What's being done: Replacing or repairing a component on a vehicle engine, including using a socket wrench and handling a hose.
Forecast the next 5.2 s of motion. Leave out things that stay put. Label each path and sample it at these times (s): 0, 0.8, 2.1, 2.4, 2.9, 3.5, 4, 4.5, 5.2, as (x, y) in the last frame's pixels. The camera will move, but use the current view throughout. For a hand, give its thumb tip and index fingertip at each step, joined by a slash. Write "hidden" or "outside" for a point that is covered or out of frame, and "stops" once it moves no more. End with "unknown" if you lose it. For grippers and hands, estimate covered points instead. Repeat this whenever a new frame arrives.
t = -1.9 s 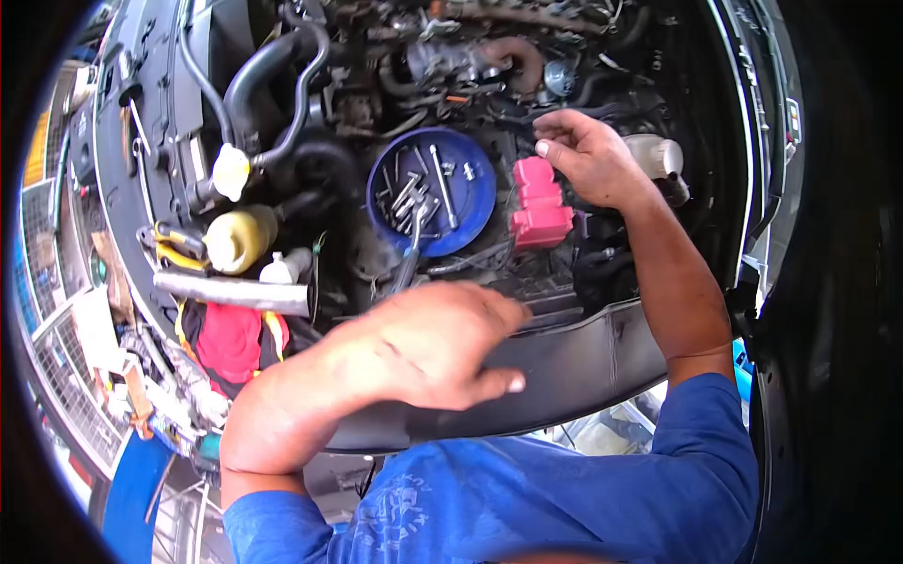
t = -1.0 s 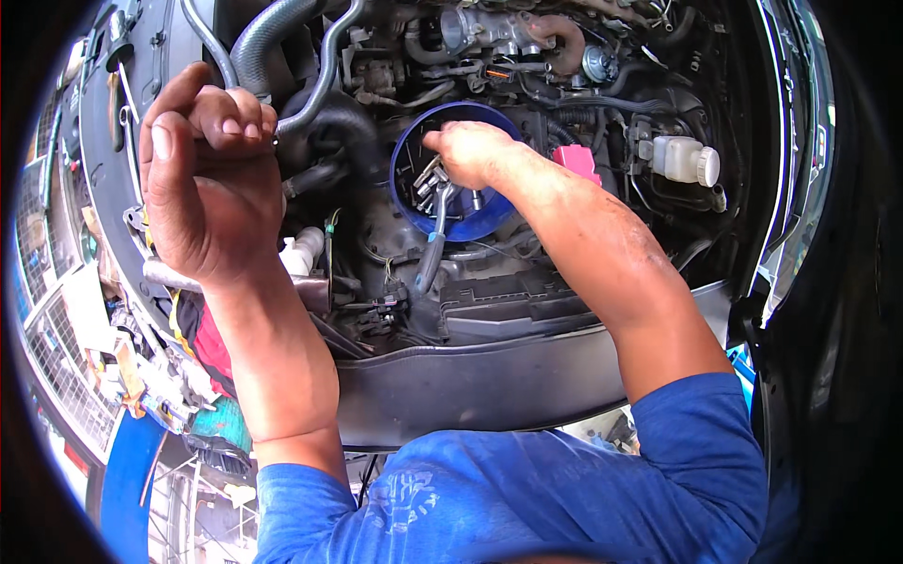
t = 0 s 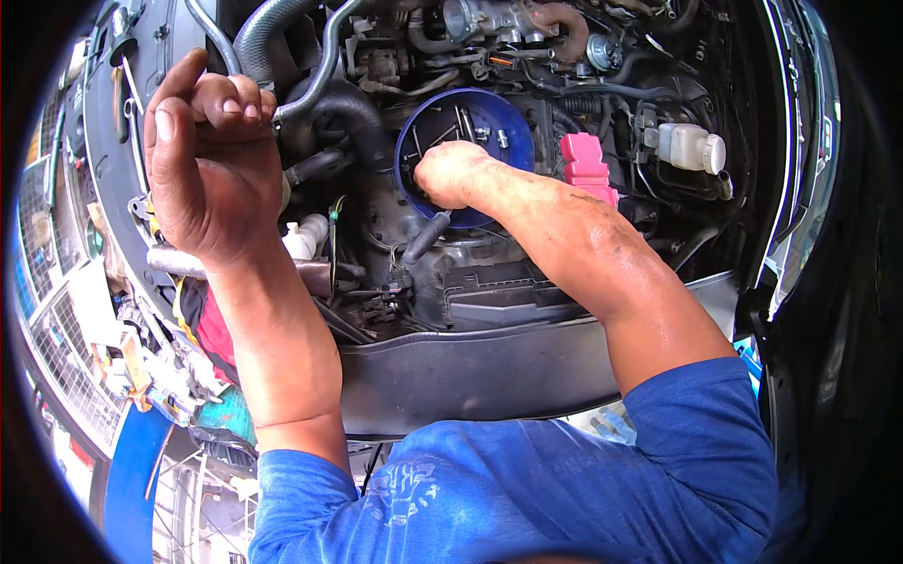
metal flange gasket: hidden hidden hidden (792, 73) (792, 73) (792, 73) (786, 70) (779, 65) (583, 83)
steel bolt: hidden hidden (489, 176) (489, 161) (489, 139) (489, 116) (484, 118) hidden hidden
ratchet wrench with grey and blue handle: (433, 230) (437, 211) stops
left hand: (154, 133)/(199, 46) (171, 132)/(216, 44) (495, 131)/(512, 158) (523, 82)/(519, 91) (507, 26)/(539, 53) (501, 74)/(503, 98) (499, 69)/(502, 87) (520, 71)/(521, 91) (564, 67)/(559, 80)
right hand: (442, 195)/(438, 191) (431, 186)/(423, 170) (540, 140)/(534, 143) (579, 40)/(567, 33) (548, 43)/(554, 36) (795, 105)/(799, 102) (803, 94)/(802, 93) (800, 104)/(790, 103) (613, 105)/(614, 83)

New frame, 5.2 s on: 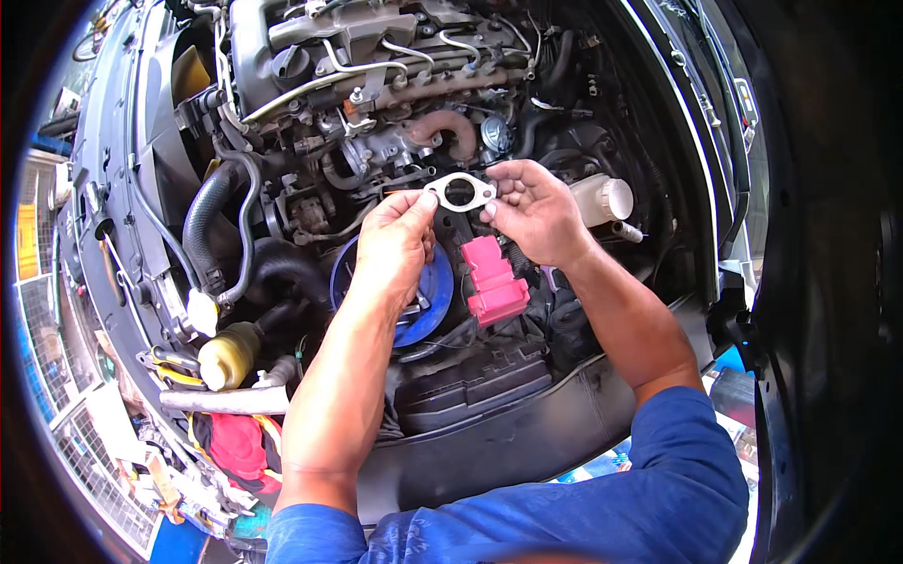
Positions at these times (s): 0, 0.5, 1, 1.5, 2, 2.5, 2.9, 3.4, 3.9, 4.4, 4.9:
metal flange gasket: (460, 192) (455, 192) (437, 154) (443, 152) (443, 154) (442, 153) hidden hidden hidden hidden hidden
left hand: (432, 190)/(433, 202) (403, 192)/(401, 178) (400, 155)/(385, 139) (400, 153)/(390, 142) (411, 152)/(386, 142) (411, 150)/(388, 142) (413, 150)/(387, 142) (404, 152)/(385, 135) (395, 152)/(382, 139) (393, 152)/(381, 140) (392, 149)/(375, 143)
right hand: (488, 205)/(485, 182) (491, 191)/(486, 183) (450, 155)/(455, 146) (445, 156)/(447, 146) (442, 161)/(447, 149) (436, 156)/(443, 141) (431, 150)/(438, 136) (424, 152)/(432, 134) (423, 152)/(432, 138) stops

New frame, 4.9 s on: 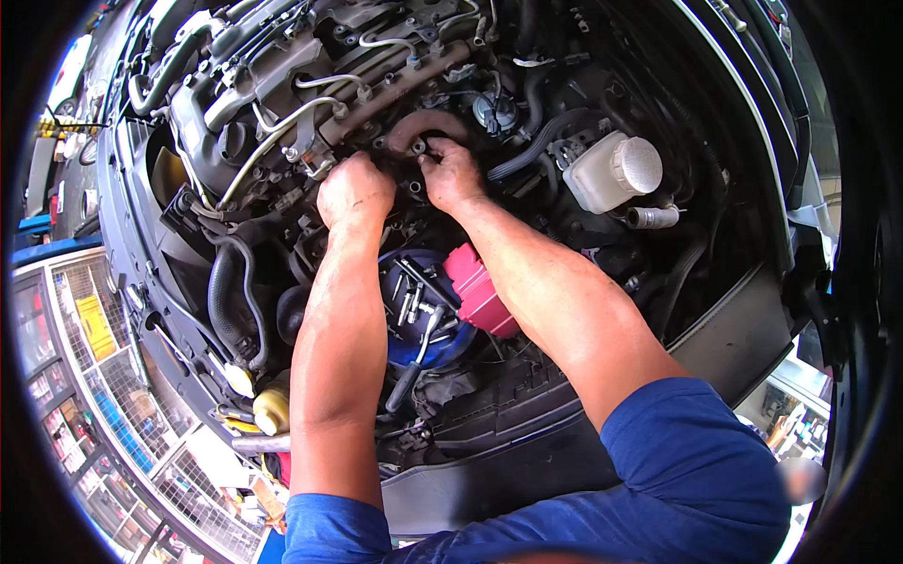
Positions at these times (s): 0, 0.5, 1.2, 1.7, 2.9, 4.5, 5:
left hand: (382, 168)/(367, 165) (378, 160)/(369, 158) (378, 161)/(371, 157) (382, 160)/(371, 163) (452, 332)/(426, 296) (450, 336)/(419, 294) (447, 335)/(414, 293)
right hand: (419, 156)/(425, 141) (418, 156)/(425, 139) (418, 155)/(427, 134) (418, 156)/(421, 137) (429, 135)/(439, 120) (438, 134)/(433, 118) (437, 136)/(442, 118)

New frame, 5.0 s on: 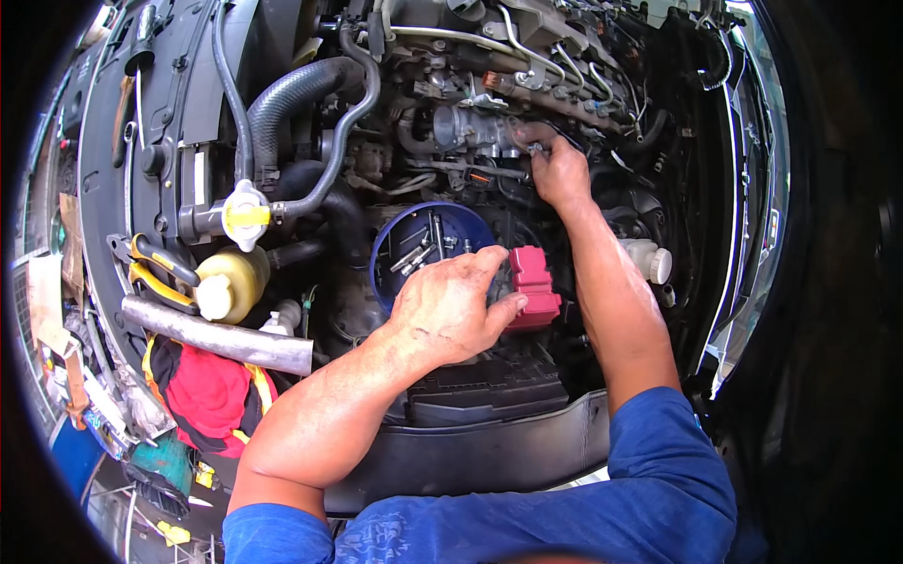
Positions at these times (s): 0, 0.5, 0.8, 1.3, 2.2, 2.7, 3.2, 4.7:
steel bolt: hidden hidden hidden hidden (471, 258) (464, 263) hidden (527, 145)
left hand: (519, 302)/(497, 252) (513, 301)/(496, 250) (511, 300)/(494, 251) (508, 294)/(488, 254) (480, 277)/(490, 244) (475, 275)/(490, 240) (473, 272)/(494, 245) (469, 236)/(461, 216)

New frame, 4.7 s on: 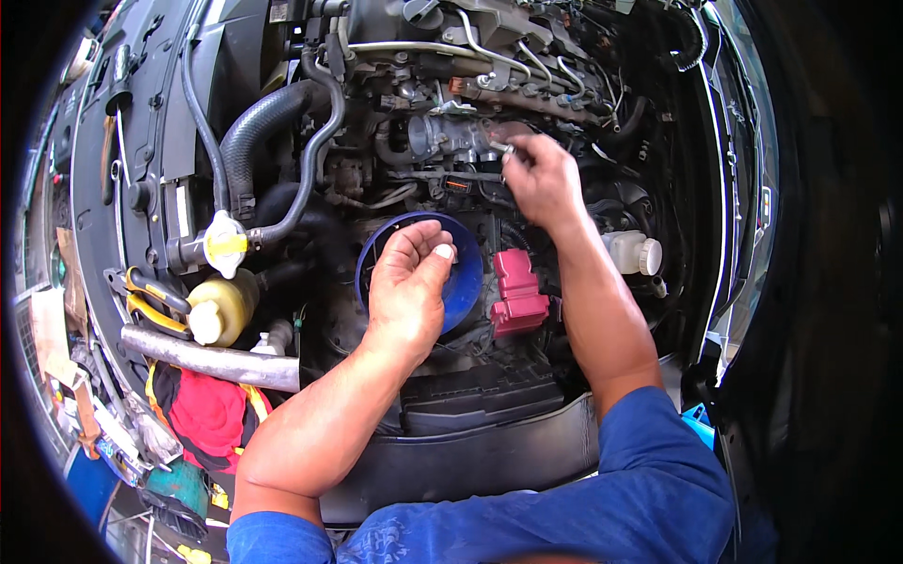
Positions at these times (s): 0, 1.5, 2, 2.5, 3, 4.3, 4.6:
steel bolt: (501, 147) (481, 123) (482, 123) (481, 124) (484, 123) hidden hidden
left hand: (445, 245)/(437, 225) (479, 155)/(456, 120) (481, 159)/(458, 124) (486, 155)/(458, 124) (483, 154)/(461, 122) (483, 160)/(461, 122) (501, 200)/(481, 155)
right hand: (506, 159)/(509, 145) (482, 126)/(489, 124) (483, 126)/(490, 125) (484, 125)/(492, 124) stops

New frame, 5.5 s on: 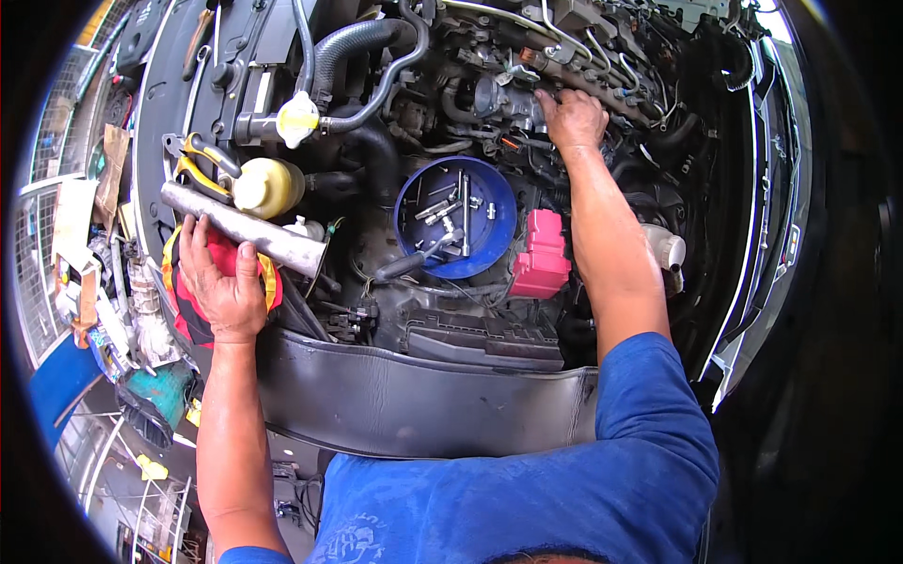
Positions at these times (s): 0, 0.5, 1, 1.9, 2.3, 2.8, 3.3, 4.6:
right hand: (544, 97)/(559, 96) (546, 92)/(559, 89) (536, 89)/(554, 87) (571, 103)/(580, 104) (556, 124)/(559, 119) (546, 129)/(560, 129) (533, 122)/(541, 114) (534, 132)/(538, 126)

